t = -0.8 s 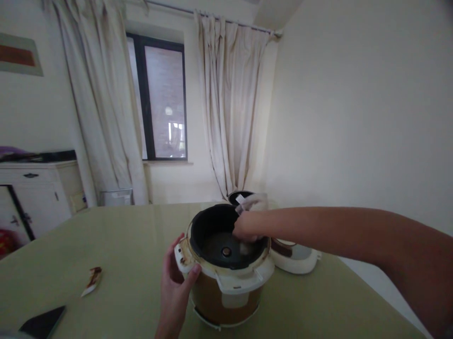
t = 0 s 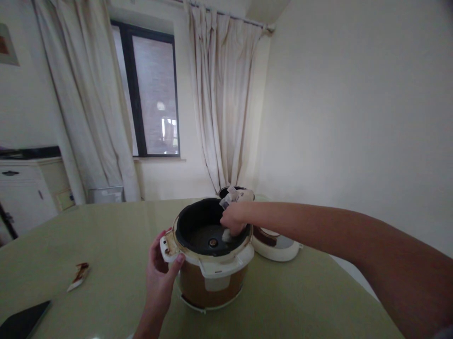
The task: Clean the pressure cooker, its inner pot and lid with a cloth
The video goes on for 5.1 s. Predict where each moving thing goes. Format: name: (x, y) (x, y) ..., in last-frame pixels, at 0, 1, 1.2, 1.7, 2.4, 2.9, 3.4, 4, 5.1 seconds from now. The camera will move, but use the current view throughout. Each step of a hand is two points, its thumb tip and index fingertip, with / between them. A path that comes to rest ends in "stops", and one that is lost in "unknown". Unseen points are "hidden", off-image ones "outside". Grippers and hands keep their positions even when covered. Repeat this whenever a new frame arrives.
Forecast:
gold and white pressure cooker body: (211, 254) (212, 254) (211, 253) (212, 254) (214, 255) (214, 243) (214, 244) (208, 239) (201, 239)
off-white cloth: (233, 209) (207, 241) (225, 238) (188, 210) (253, 212) (231, 271) (229, 268) (250, 255) (241, 234)
left hand: (181, 250)/(165, 234) (182, 250)/(165, 234) (182, 250)/(165, 234) (182, 252)/(165, 235) (196, 265)/(181, 236) (213, 268)/(210, 250) (195, 255)/(199, 243) (187, 248)/(189, 229) (195, 248)/(177, 224)
right hand: (234, 235)/(234, 233) (189, 243)/(193, 251) (224, 251)/(229, 246) (203, 224)/(199, 234) (258, 224)/(250, 212) (242, 297)/(231, 267) (232, 281)/(226, 259) (226, 242)/(230, 234) (234, 240)/(227, 228)

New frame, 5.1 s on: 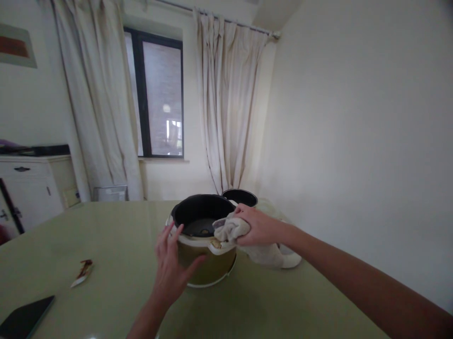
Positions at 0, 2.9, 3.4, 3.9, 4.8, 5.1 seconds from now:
off-white cloth: (244, 237) (189, 242) (255, 242) (257, 242) (203, 232) (202, 236)
left hand: (197, 249)/(180, 224) (180, 259)/(170, 246) (183, 260)/(165, 239) (182, 259)/(163, 239) (183, 261)/(167, 241) (182, 261)/(167, 243)
right hand: (237, 242)/(230, 230) (149, 239)/(156, 229) (242, 235)/(236, 223) (234, 237)/(232, 228) (159, 222)/(167, 219) (168, 252)/(176, 224)

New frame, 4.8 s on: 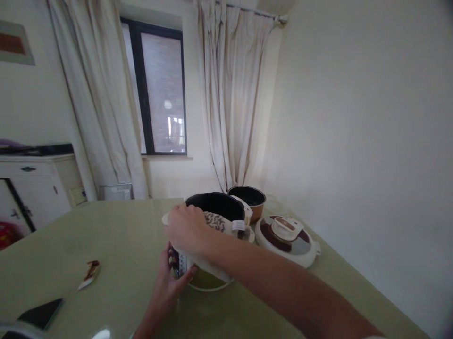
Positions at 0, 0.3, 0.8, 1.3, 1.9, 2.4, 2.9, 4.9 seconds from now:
off-white cloth: (211, 232) (210, 237) (252, 210) (191, 218) (219, 229) (204, 196) (244, 204) (208, 252)
right hand: (165, 222)/(173, 219) (176, 254)/(183, 223) (228, 196)/(232, 190) (161, 208)/(169, 202) (203, 256)/(200, 239) (173, 193)/(174, 187) (233, 187)/(238, 181) (158, 268)/(159, 265)

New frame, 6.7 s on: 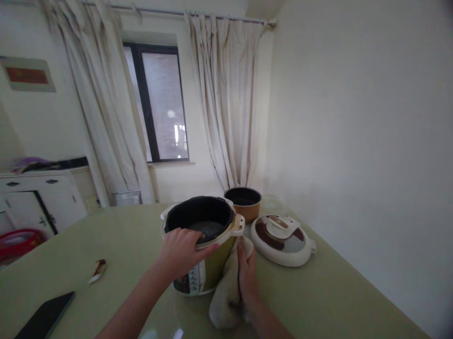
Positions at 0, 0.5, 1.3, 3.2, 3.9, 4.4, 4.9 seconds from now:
off-white cloth: (229, 285) (225, 292) (201, 279) hidden (204, 267) (237, 277) (244, 260)
left hand: (216, 244)/(198, 247) (201, 238)/(188, 248) (187, 230)/(182, 246) (218, 224)/(207, 247) (202, 211)/(206, 230) (190, 236)/(187, 249) (194, 259)/(187, 247)
right hand: (239, 246)/(240, 239) (233, 252)/(239, 245) (196, 279)/(202, 259) unknown

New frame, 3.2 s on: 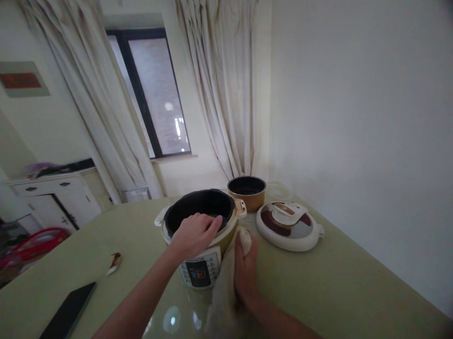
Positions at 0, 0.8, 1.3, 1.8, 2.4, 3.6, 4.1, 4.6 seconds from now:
off-white cloth: hidden (210, 259) (243, 265) (250, 248) (236, 251) hidden (225, 259) (223, 266)
left hand: (221, 216)/(212, 238) (203, 204)/(210, 222) (194, 229)/(193, 241) (200, 251)/(192, 239) (210, 246)/(201, 237) (211, 251)/(197, 240) (201, 255)/(204, 225) (194, 254)/(192, 236)

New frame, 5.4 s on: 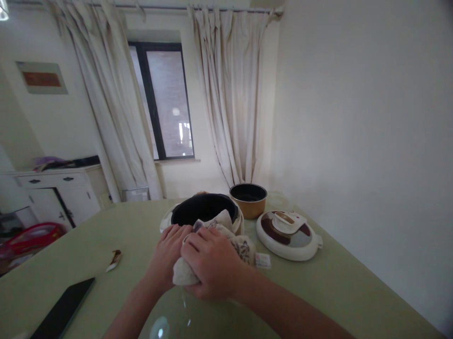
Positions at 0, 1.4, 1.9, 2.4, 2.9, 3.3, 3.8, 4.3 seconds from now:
off-white cloth: (216, 245) hidden (250, 267) (251, 238) (250, 240) (251, 258) (249, 261) (253, 266)
left hand: (187, 250)/(196, 239) (217, 248)/(205, 240) (214, 247)/(205, 238) (209, 242)/(204, 238) (213, 245)/(205, 239) (210, 252)/(205, 234) (211, 248)/(198, 240) (228, 245)/(215, 232)

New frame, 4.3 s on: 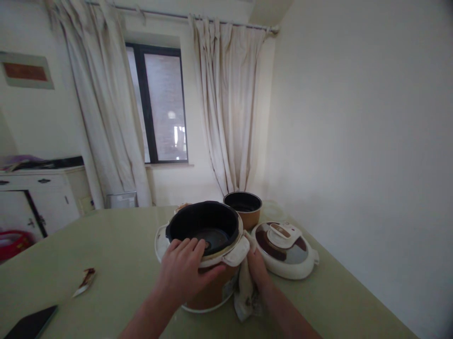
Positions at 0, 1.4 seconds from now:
off-white cloth: (246, 287) (234, 234)
left hand: (220, 265)/(206, 250) (191, 283)/(182, 256)
right hand: (243, 238)/(240, 235) (228, 246)/(229, 234)

